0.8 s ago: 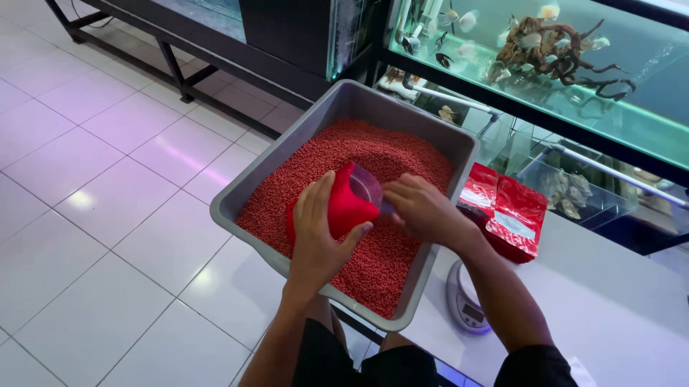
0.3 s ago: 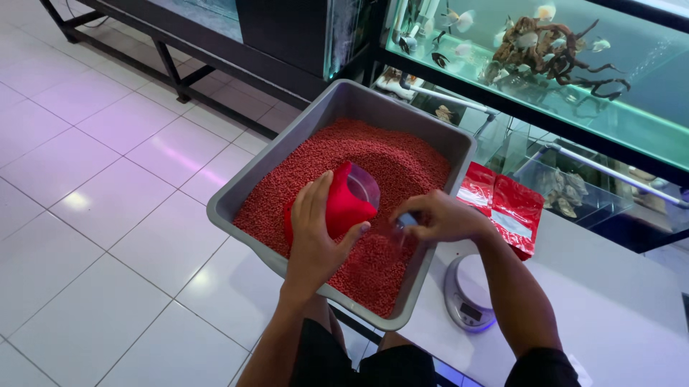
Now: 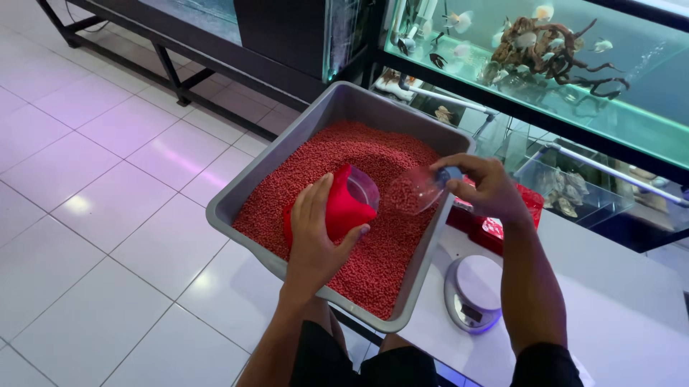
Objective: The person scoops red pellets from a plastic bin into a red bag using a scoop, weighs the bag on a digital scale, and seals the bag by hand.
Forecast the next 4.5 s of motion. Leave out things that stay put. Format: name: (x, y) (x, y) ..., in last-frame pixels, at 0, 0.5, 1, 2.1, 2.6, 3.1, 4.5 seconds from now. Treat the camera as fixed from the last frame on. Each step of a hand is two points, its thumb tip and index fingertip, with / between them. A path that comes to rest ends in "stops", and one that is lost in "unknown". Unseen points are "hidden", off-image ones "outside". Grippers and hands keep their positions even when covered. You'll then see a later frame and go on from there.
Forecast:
clear plastic scoop with blue handle: (420, 189) (390, 174) (367, 238) (385, 183) (384, 243) (395, 232) (378, 241)
right hand: (443, 183)/(433, 167) (409, 186)/(406, 174) (375, 249)/(373, 235) (410, 194)/(399, 178) (389, 249)/(385, 242) (401, 233)/(386, 218) (392, 250)/(382, 236)

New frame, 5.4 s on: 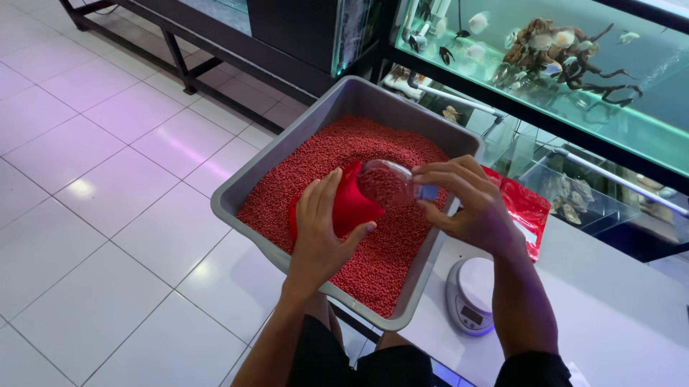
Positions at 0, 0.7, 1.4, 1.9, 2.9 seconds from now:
clear plastic scoop with blue handle: (394, 185) (372, 239) (427, 185) (396, 171) (414, 215)
right hand: (414, 201)/(414, 181) (385, 251)/(384, 239) (453, 182)/(439, 165) (424, 188)/(416, 173) (427, 205)/(413, 197)

